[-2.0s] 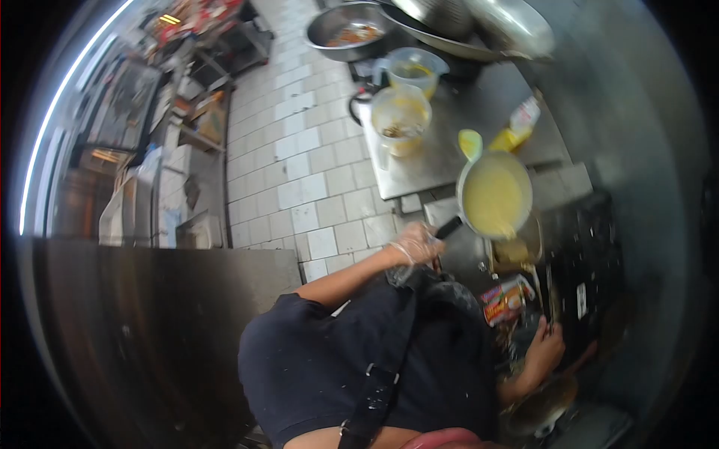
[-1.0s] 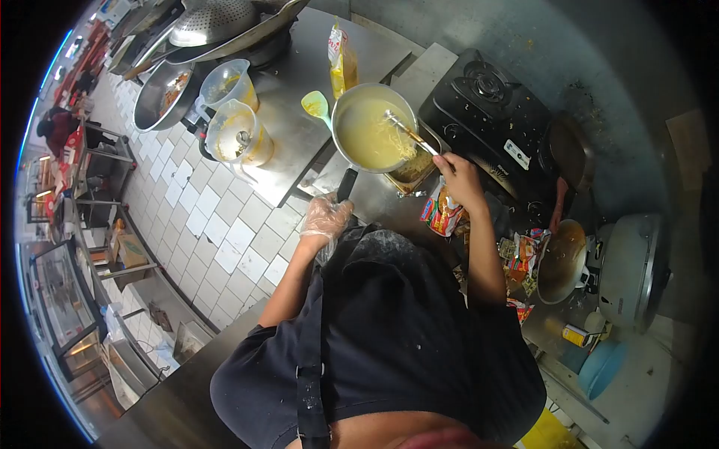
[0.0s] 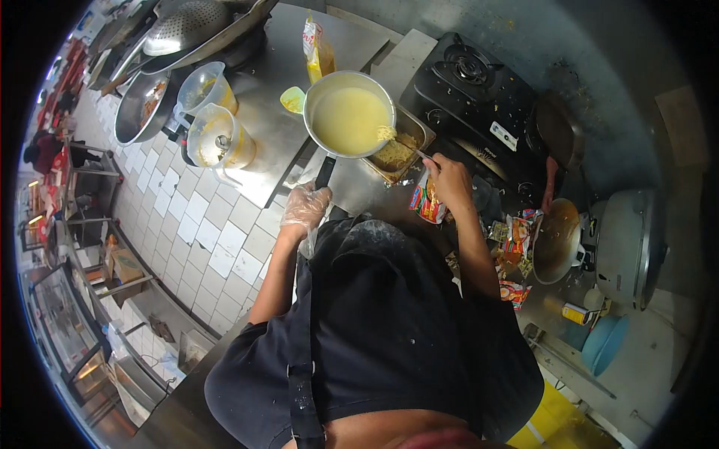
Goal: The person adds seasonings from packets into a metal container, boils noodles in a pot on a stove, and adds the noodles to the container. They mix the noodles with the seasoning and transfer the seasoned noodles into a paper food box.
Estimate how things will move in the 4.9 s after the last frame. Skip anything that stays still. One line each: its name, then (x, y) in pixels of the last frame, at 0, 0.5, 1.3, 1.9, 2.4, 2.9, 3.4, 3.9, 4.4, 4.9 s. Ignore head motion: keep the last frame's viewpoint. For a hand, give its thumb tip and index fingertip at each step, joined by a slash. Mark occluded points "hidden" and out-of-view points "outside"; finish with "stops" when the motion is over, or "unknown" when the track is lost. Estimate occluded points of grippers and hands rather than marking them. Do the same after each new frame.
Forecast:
metal saucepan with black handle: (349, 114) (346, 115) (350, 120) (359, 121) (337, 119) (343, 120) (346, 118) (340, 118) (318, 109) (426, 53)
metal tongs: (413, 150) (426, 144) (397, 135) (413, 130) (429, 144) (393, 135) (383, 146) (402, 119) (411, 156) (405, 165)
left hand: (328, 192)/(323, 200) (328, 190)/(324, 193) (336, 193)/(325, 190) (336, 195)/(325, 191) (322, 198)/(314, 199) (327, 197)/(319, 201) (334, 196)/(319, 188) (322, 192)/(313, 193) (304, 186)/(301, 197) (392, 112)/(383, 123)
right hand: (426, 161)/(436, 166) (453, 167)/(464, 172) (411, 138)/(425, 143) (443, 150)/(448, 171) (450, 160)/(465, 163) (409, 143)/(426, 139) (402, 150)/(419, 156) (438, 139)/(445, 158) (428, 169)/(442, 171) (416, 178)/(427, 178)

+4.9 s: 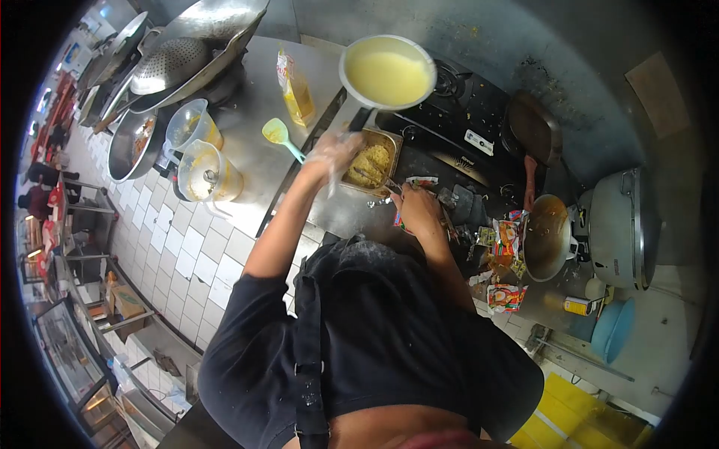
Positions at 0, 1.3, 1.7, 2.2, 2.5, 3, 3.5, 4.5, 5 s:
metal saucepan with black handle: (388, 73) (447, 65) stops
metal tongs: (382, 183) (357, 180) (364, 165) (365, 173) (365, 170) (366, 177) (368, 184) (374, 184) (374, 173)
square metal container: (372, 161) (372, 161) (353, 162) (355, 163) (352, 166) (357, 167) (362, 168) (355, 163) (350, 161)
bunch of cooked noodles: (370, 164) (352, 166) (350, 165) (354, 167) (352, 171) (358, 170) (360, 173) (357, 169) (351, 161)
left hand: (361, 134)/(355, 145) (336, 188)/(333, 182) (341, 198)/(339, 194) (336, 195)/(342, 200) (334, 194)/(339, 201) (329, 192)/(335, 200) (335, 192)/(340, 202) (336, 189)/(339, 198) (335, 188)/(337, 197)
right hand: (394, 195)/(405, 194) (366, 188)/(377, 185) (376, 170)/(387, 168) (375, 178)/(379, 179) (377, 171)/(378, 170) (369, 183)/(377, 187) (371, 187)/(380, 191) (379, 187)/(389, 185) (380, 182)/(384, 191)

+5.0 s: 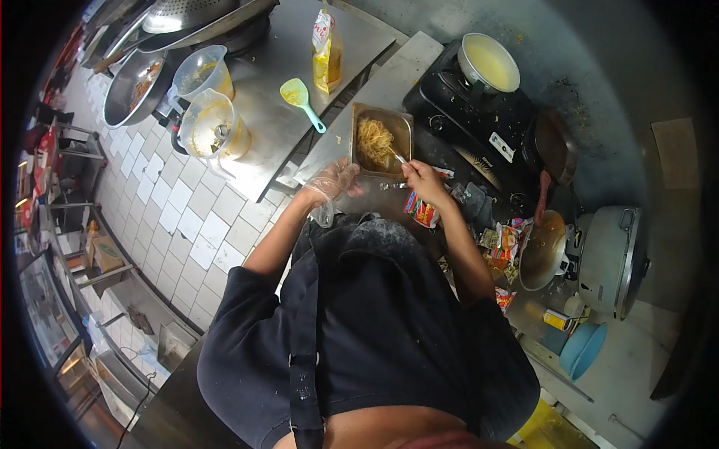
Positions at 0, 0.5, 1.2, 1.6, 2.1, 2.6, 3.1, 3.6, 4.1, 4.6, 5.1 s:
metal tongs: (398, 156) (394, 145) (396, 165) (411, 162) (381, 165) (401, 159) (404, 155) (388, 160) (393, 130) (385, 163) (402, 146)
square metal container: (381, 140) (383, 145) (386, 141) (389, 145) (385, 143) (379, 143) (386, 144) (386, 141) (389, 142) (395, 146) (396, 146)
bunch of cooked noodles: (374, 139) (382, 153) (374, 150) (389, 148) (379, 144) (376, 141) (384, 149) (370, 146) (385, 149) (391, 148) (391, 150)
left hand: (358, 166)/(358, 176) (353, 164)/(351, 172) (353, 158)/(350, 167) (359, 163)/(358, 171) (352, 157)/(348, 164) (343, 156)/(340, 164) (353, 158)/(348, 155) (356, 149)/(350, 154) (351, 143)/(352, 154) (358, 142)/(352, 145) (366, 151)/(360, 156)
right hand: (403, 167)/(404, 176) (404, 150)/(417, 144) (407, 169)/(412, 184) (421, 167)/(438, 166) (392, 172)/(403, 176) (411, 170)/(413, 184) (407, 161)/(421, 159) (391, 169)/(399, 174) (408, 136)/(410, 137) (390, 177)/(395, 182) (408, 150)/(412, 155)

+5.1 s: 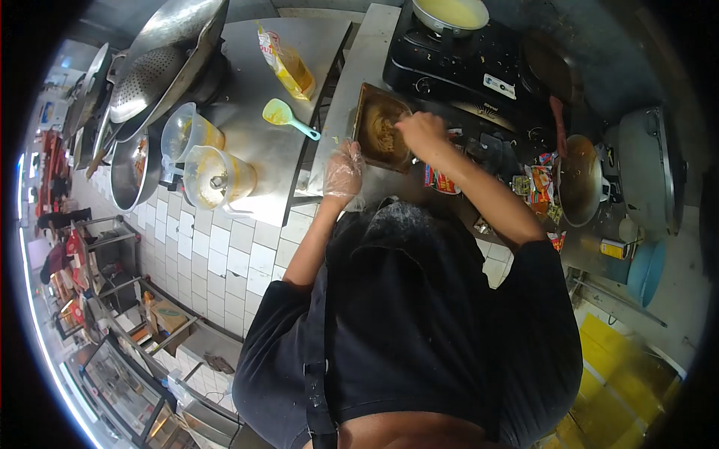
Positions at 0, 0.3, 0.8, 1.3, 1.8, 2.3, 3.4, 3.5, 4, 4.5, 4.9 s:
metal tongs: (393, 125) (382, 137) (392, 122) (416, 142) (407, 130) (398, 143) (378, 135) (382, 135) (396, 116) (377, 133) (371, 111)
square metal container: (384, 128) (378, 120) (396, 133) (395, 135) (397, 130) (393, 126) (374, 114) stops
bunch of cooked noodles: (384, 132) (374, 124) (396, 141) (391, 140) (392, 132) (388, 126) (363, 119) (363, 117) (375, 119) (359, 129) (368, 125)
left hand: (357, 145)/(355, 151) (350, 137)/(349, 144) (362, 152)/(362, 153) (358, 151)/(360, 158) (363, 151)/(366, 155) (363, 149)/(365, 155) (342, 126)/(344, 136) (341, 123)/(342, 134) (342, 132)/(344, 144) (337, 136)/(342, 147) (337, 129)/(342, 139)
right hand: (400, 127)/(408, 130) (384, 138)/(396, 144) (407, 123)/(416, 125) (445, 135)/(448, 139) (414, 142)/(426, 143) (410, 152)/(419, 147) (387, 142)/(394, 147) (388, 142)/(395, 153) (409, 107)/(413, 110) (393, 137)/(402, 140) (377, 114)/(390, 115)

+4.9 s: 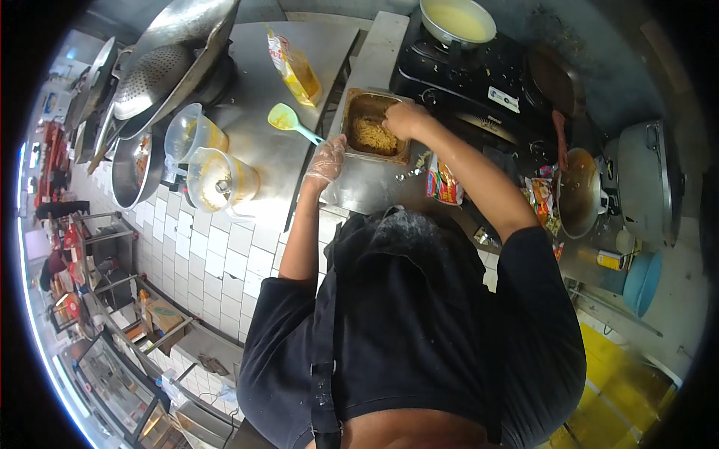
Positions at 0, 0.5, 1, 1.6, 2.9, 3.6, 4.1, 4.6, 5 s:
metal tongs: (377, 120) (391, 133) (398, 137) (403, 139) (417, 130) (385, 142) (411, 132) (490, 158) (467, 167)
left hand: (343, 137)/(348, 147) (347, 139)/(348, 142) (348, 144)/(348, 150) (358, 145)/(356, 155) (343, 157)/(342, 159) (351, 154)/(350, 157) (346, 158)/(348, 167) (305, 225)/(320, 231) (299, 269)/(308, 274)
right hand: (383, 124)/(396, 125) (398, 145)/(401, 147) (417, 135)/(419, 137) (412, 155)/(415, 154) (429, 142)/(440, 134) (391, 157)/(398, 159) (436, 153)/(446, 145) (501, 184)/(509, 176) (402, 156)/(413, 146)

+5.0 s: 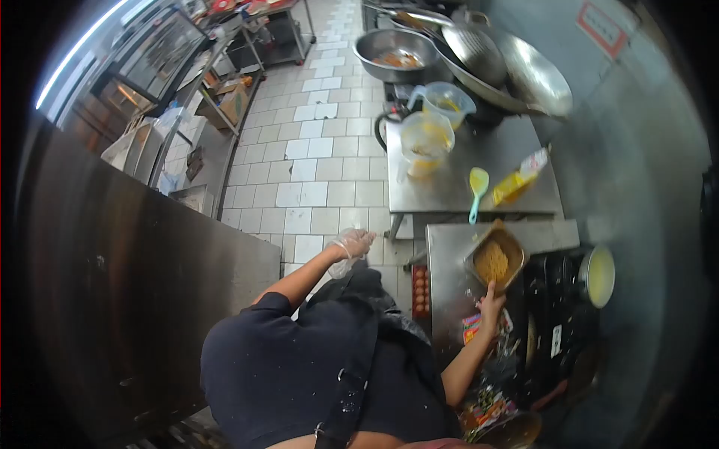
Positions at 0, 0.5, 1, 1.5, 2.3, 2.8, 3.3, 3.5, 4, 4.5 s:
square metal container: (495, 258) (503, 266) hidden hidden (295, 5) outside stops
bunch of cooked noodles: (492, 263) (498, 269) hidden hidden (294, 6) (284, 1) stops
left hand: (373, 234)/(365, 243) (307, 169)/(306, 176) (285, 124)/(285, 127) (228, 140)/(230, 142) (252, 24)/(253, 28) (265, 3)/(264, 7) (261, 4)/(262, 6) (266, 6)/(268, 8) outside outside
right hand: (496, 285)/(501, 291) (475, 266)/(481, 278) (375, 159)/(381, 168) (325, 69)/(331, 72) (301, 1)/(305, 2) outside outside outside outside outside

